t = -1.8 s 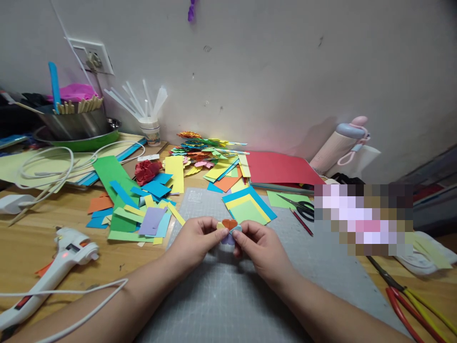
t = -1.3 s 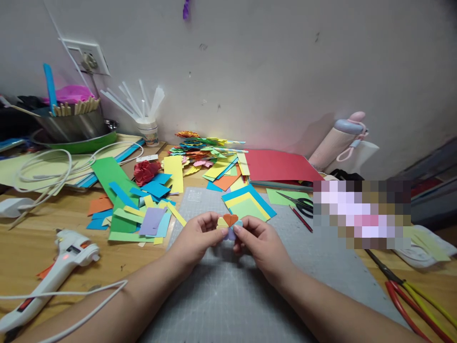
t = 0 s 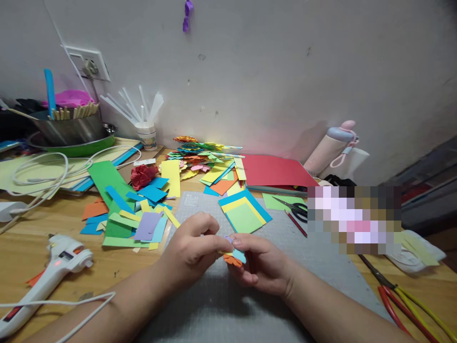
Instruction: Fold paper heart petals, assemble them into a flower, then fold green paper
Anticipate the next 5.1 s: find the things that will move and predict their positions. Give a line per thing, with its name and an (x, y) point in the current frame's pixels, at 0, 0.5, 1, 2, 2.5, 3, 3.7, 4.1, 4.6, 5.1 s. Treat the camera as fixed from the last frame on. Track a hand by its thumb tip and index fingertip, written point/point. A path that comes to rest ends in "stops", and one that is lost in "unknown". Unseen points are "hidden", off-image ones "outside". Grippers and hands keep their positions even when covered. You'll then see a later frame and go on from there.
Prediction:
multicolored paper heart flower: (233, 256) (228, 230) (224, 232) (223, 237) (224, 235) stops
white hot glue gun: (53, 274) (53, 274) (53, 274) (53, 274) (53, 274) (47, 281) (54, 250) stops
pile of colored paper scraps: (131, 212) (131, 212) (131, 212) (131, 212) (131, 212) (131, 212) (125, 210) (120, 202) (116, 191) (112, 195)
left hand: (220, 241)/(230, 250) (220, 229)/(219, 225) (227, 231)/(217, 239) (223, 237)/(218, 240) (151, 226)/(147, 226) (70, 274)/(52, 270) (125, 234)/(138, 221) (149, 226)/(138, 220) (140, 211)/(153, 209) (151, 205)/(160, 206)
right hand: (233, 242)/(231, 252) (233, 225)/(229, 235) (229, 230)/(224, 242) (224, 237)/(222, 245) (228, 234)/(224, 241) (231, 230)/(225, 237) stops

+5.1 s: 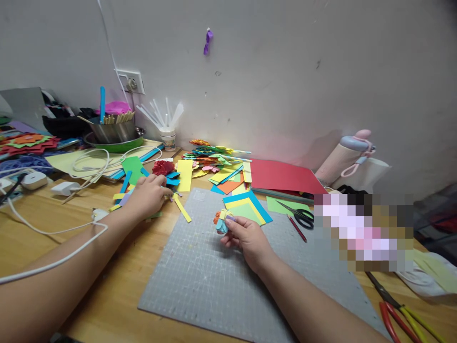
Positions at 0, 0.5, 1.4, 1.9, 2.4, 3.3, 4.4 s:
white hot glue gun: (99, 215) (99, 215) (99, 215) hidden hidden (185, 244) (184, 247)
pile of colored paper scraps: (139, 181) (139, 183) (138, 193) stops
left hand: (166, 194)/(173, 196) (167, 206)/(167, 203) (193, 231)/(191, 233) unknown
right hand: (225, 218)/(220, 225) (225, 219)/(220, 225) (225, 219)/(221, 225) (225, 219)/(221, 226) (223, 221)/(220, 228) (218, 227)/(217, 236) (218, 227)/(217, 236)

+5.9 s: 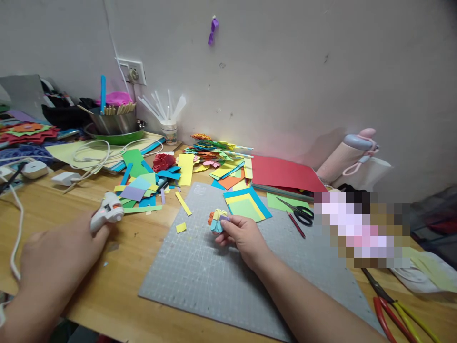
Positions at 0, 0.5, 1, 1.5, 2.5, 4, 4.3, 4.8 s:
white hot glue gun: (102, 215) (90, 224) stops
small yellow paper square: (181, 227) (181, 226) (213, 224) (213, 226) (213, 224) (217, 215) stops
left hand: (111, 226)/(102, 229) (182, 227)/(189, 229) (212, 224)/(209, 226) (211, 223)/(209, 225) (213, 222)/(210, 221) (219, 216)/(215, 217) (218, 215)/(214, 217) (219, 217)/(214, 225)
right hand: (219, 220)/(217, 228) (217, 221)/(216, 229) (217, 220)/(215, 227) (213, 223)/(212, 232) (214, 224)/(211, 230) (217, 218)/(211, 218) (215, 220)/(214, 227) (212, 223)/(214, 233)

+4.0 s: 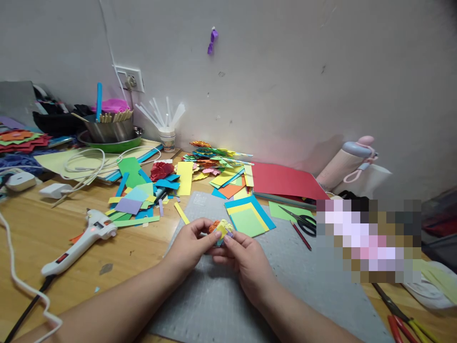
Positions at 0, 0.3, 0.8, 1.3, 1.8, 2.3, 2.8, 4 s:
multicolored paper heart flower: (221, 231) (219, 230) (217, 232) (220, 226) (230, 227) (230, 232) (218, 231) (227, 230)
left hand: (223, 232)/(219, 232) (223, 231)/(218, 232) (224, 234)/(219, 241) (224, 235)/(222, 221) (215, 223)/(220, 224) (211, 219)/(201, 235) (219, 230)/(210, 238) (229, 239)/(218, 243)
right hand: (222, 234)/(215, 233) (220, 237)/(218, 243) (217, 241)/(218, 250) (223, 234)/(222, 242) (229, 233)/(226, 237) (229, 241)/(226, 246) (229, 230)/(217, 246) (227, 233)/(229, 243)

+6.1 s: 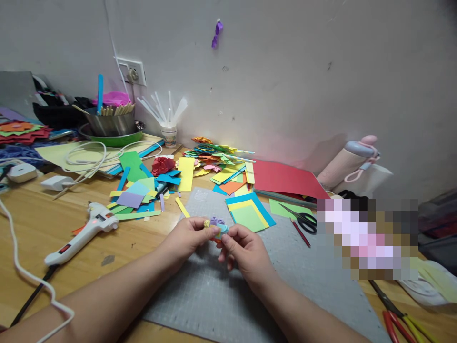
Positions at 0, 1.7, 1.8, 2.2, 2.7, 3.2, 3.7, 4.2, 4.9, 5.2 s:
multicolored paper heart flower: (216, 228) (215, 226) (214, 225) (213, 225) (213, 221) (225, 229) (221, 232) (223, 237) (223, 233) (222, 227)
left hand: (222, 229)/(218, 240) (221, 226)/(218, 236) (217, 222)/(214, 236) (212, 221)/(212, 232) (218, 228)/(219, 225) (214, 221)/(214, 220) (221, 231)/(216, 239) (224, 236)/(217, 242) (223, 231)/(215, 239) (223, 229)/(218, 230)

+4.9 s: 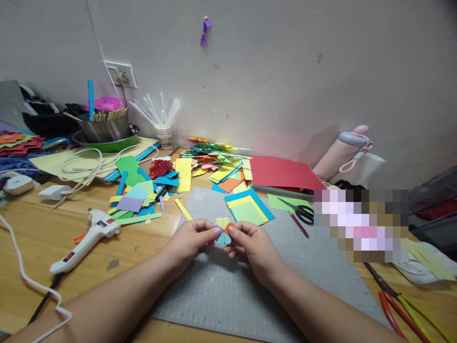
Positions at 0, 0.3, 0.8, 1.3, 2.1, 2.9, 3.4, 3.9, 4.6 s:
left hand: (223, 229)/(216, 237) (223, 227)/(218, 228) (222, 227)/(215, 236) (219, 232)/(211, 240) (223, 232)/(214, 241) (224, 231)/(215, 237) (227, 236)/(219, 242) (225, 236)/(221, 242) (224, 229)/(218, 234)
right hand: (227, 227)/(227, 236) (224, 231)/(224, 234) (224, 231)/(222, 240) (223, 233)/(224, 245) (226, 230)/(229, 240) stops

